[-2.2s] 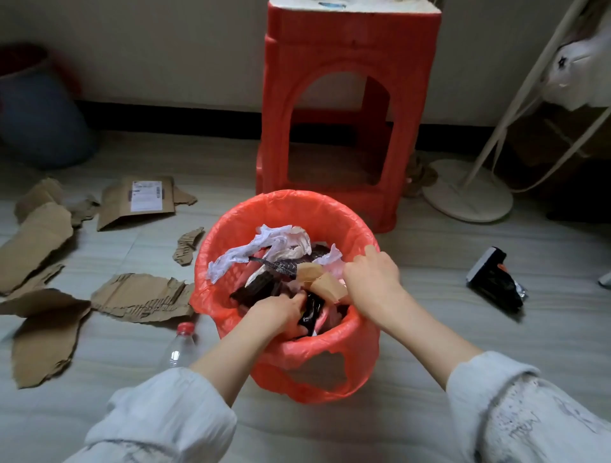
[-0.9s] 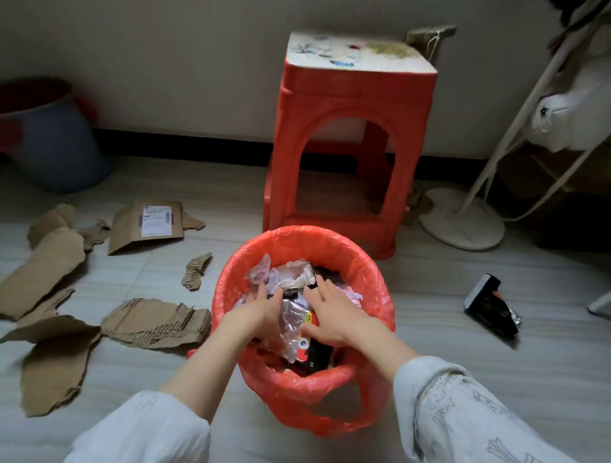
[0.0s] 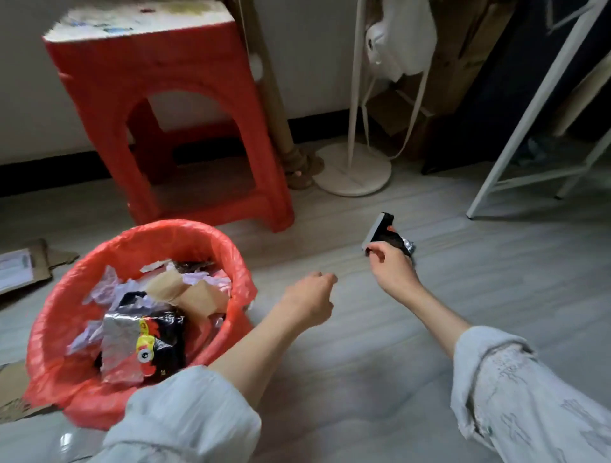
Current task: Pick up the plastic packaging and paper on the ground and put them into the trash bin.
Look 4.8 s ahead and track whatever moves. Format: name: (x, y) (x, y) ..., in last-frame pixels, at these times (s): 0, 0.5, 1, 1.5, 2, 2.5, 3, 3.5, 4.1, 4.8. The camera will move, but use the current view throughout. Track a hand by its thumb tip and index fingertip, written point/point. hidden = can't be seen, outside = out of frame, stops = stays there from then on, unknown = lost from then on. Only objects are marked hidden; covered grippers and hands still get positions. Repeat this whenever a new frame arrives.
black foil snack wrapper: (388, 237) (387, 246) (373, 289) (367, 300) (367, 301) (368, 313) (366, 342) (361, 357) (367, 360) (248, 249)
white wrapper scrap: hidden (254, 299) (254, 299) (254, 299) hidden hidden hidden hidden (326, 347) (163, 263)
left hand: (328, 299)/(333, 275) (341, 382)/(326, 318) (331, 351)/(325, 313) (305, 300)/(299, 298) (269, 308)/(266, 299) (285, 341)/(300, 335) (287, 341)/(281, 356) (269, 357)/(270, 353) (305, 358)/(316, 350) (156, 275)/(149, 270)
right hand: (373, 255)/(367, 246) (383, 276)/(388, 251) (372, 325)/(367, 308) (359, 335)/(358, 317) (358, 334)/(357, 320) (372, 355)/(363, 336) (375, 403)/(368, 387) (362, 383)/(359, 357) (384, 365)/(382, 355) (264, 259)/(258, 234)

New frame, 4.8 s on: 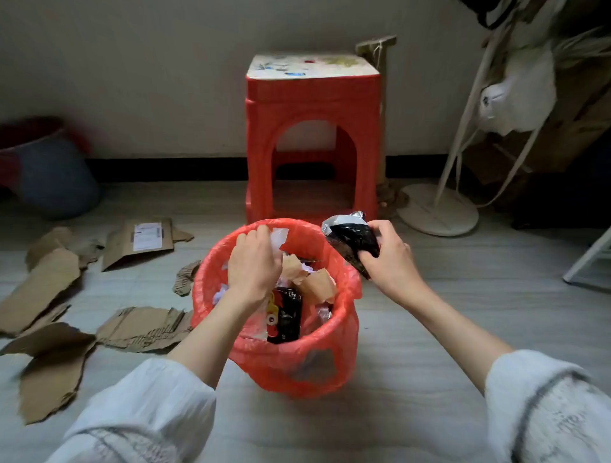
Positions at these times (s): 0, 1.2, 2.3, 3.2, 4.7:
perforated trash basket with red liner: (279, 301) (279, 301) (279, 301) (270, 302) (381, 296)
black foil snack wrapper: (351, 239) (309, 279) (374, 258) stops
white wrapper scrap: (278, 238) (344, 250) stops
left hand: (271, 247)/(265, 241) (259, 287)/(262, 261) (259, 316)/(253, 283) (271, 321)/(266, 284) (202, 313)/(212, 292)
right hand: (363, 250)/(361, 228) (284, 307)/(282, 289) (275, 291)/(280, 270) (339, 276)/(337, 274) (249, 346)/(254, 313)

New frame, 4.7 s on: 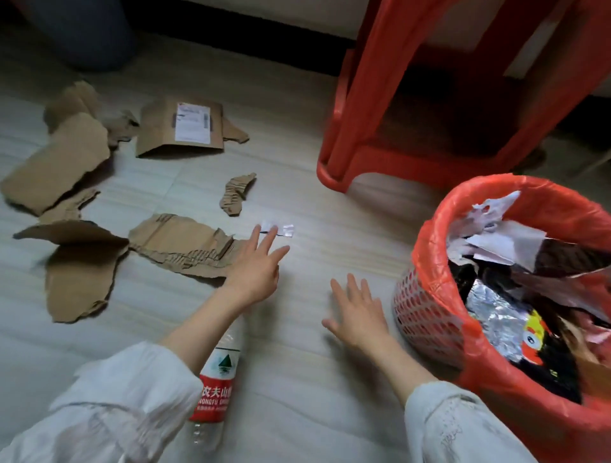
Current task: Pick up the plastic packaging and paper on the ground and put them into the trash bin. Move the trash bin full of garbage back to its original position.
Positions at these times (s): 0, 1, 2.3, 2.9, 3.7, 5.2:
perforated trash basket with red liner: (520, 310) (520, 310) (491, 299) (513, 318) hidden hidden
small white wrapper strip: (278, 229) (300, 256) (571, 356) stops
left hand: (274, 263)/(286, 239) (292, 267)/(293, 262) (444, 221)/(446, 200) (473, 230)/(503, 250) unknown
right hand: (324, 318)/(333, 277) (335, 340)/(337, 282) outside outside unknown

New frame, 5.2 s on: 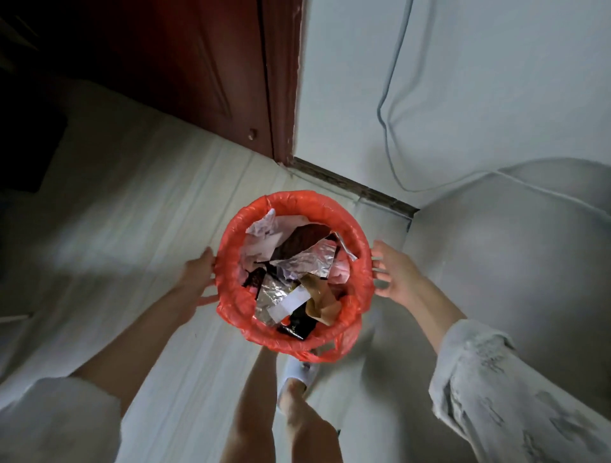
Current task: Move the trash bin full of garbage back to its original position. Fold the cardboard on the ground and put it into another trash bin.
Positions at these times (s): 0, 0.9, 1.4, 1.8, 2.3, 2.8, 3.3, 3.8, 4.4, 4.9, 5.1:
perforated trash basket with red liner: (294, 274) (328, 192) (337, 191) (337, 191) (337, 191) hidden hidden hidden hidden hidden hidden
left hand: (209, 246)/(227, 260) (291, 183)/(294, 187) (292, 186)/(293, 188) (41, 94)/(59, 92) unknown
right hand: (371, 241)/(362, 253) (360, 181)/(366, 185) (336, 184)/(334, 185) (236, 52)/(226, 51) unknown

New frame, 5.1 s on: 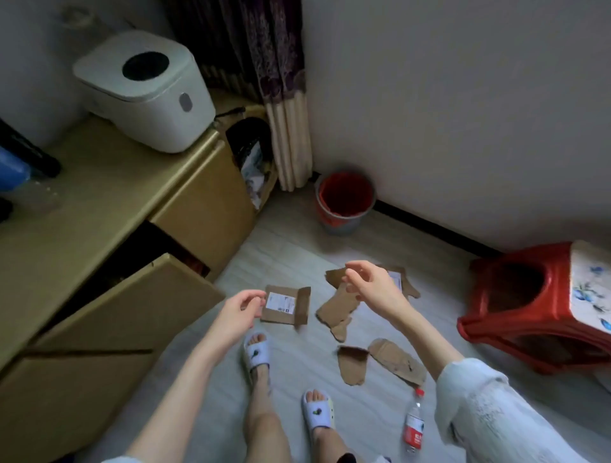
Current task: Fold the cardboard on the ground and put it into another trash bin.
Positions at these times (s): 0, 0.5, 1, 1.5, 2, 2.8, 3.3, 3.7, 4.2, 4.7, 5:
creased cardboard with shipping label: (284, 305) (284, 305) (287, 310) (304, 283) (302, 256) (301, 261) (312, 229) (348, 207) (372, 208) (335, 214) (316, 237)
blue-gray trash bin with red liner: (345, 200) (345, 200) (345, 200) (345, 200) (345, 200) (345, 200) (345, 200) (345, 200) (342, 202) (330, 227) (326, 227)
left hand: (256, 296)/(267, 293) (269, 245)/(272, 246) (285, 286)/(287, 285) (282, 268)/(283, 259) (292, 248)/(292, 252) (292, 254)/(293, 251) (294, 228)/(299, 220) (322, 203)/(323, 198) (331, 216)/(339, 213) (306, 239)/(313, 237) (301, 241)/(307, 239)
right hand: (347, 267)/(342, 262) (314, 244)/(315, 245) (302, 289)/(309, 291) (315, 264)/(318, 267) (312, 251)/(311, 249) (296, 265)/(294, 258) (325, 231)/(325, 229) (358, 213)/(360, 211) (376, 215)/(380, 214) (341, 218)/(343, 215) (321, 234)/(319, 233)

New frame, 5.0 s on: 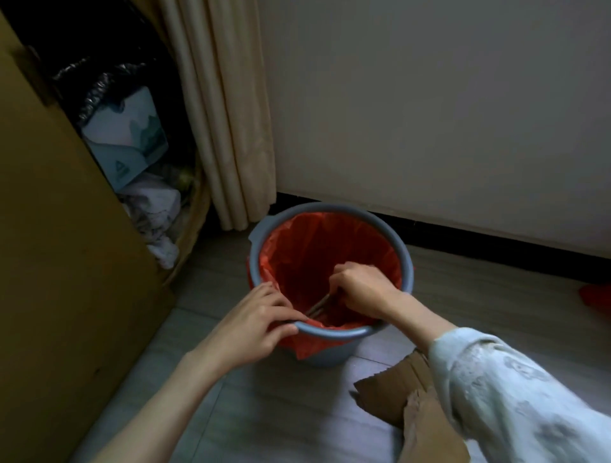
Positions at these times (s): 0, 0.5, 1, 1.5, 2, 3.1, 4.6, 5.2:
creased cardboard with shipping label: (321, 305) (306, 295) stops
blue-gray trash bin with red liner: (329, 280) (328, 282) (306, 272) stops
short torn cardboard piece: (391, 388) (391, 388) (391, 388) (418, 377) (415, 387) (408, 409) (432, 398) (521, 269)
long torn cardboard piece: (430, 430) (430, 430) (430, 430) outside (489, 429) (480, 442) (455, 446) (558, 319)
left hand: (301, 325)/(310, 314) (303, 328)/(311, 312) (398, 306)/(406, 302) (393, 401)/(407, 370) (404, 384)/(391, 358) (402, 409)/(389, 393) (416, 406)/(418, 382) (492, 295)/(491, 260)
right hand: (341, 292)/(332, 291) (352, 282)/(327, 284) (454, 294)/(441, 282) (442, 429)/(449, 407) (517, 398)/(504, 379) (413, 423)/(436, 400) (482, 453)/(488, 462) (577, 349)/(580, 351)

